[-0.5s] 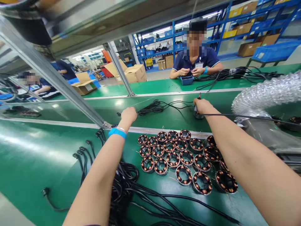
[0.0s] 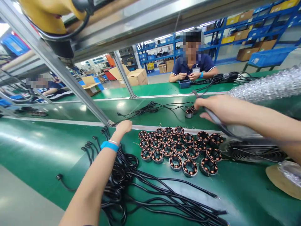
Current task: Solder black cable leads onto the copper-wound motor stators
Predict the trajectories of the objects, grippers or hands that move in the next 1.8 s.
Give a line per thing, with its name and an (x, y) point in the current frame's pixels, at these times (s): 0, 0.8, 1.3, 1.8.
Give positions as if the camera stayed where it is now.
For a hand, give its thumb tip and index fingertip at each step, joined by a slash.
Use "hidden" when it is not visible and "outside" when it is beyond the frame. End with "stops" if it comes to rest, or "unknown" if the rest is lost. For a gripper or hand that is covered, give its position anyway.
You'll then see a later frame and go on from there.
soldering iron: (211, 114) outside outside outside
copper-wound stator: (209, 166) (210, 167) (220, 181) (217, 177)
left hand: (135, 125)/(132, 123) (210, 164)/(191, 163) (219, 173)/(205, 170) (213, 170)/(201, 169)
right hand: (202, 114)/(198, 109) outside outside outside

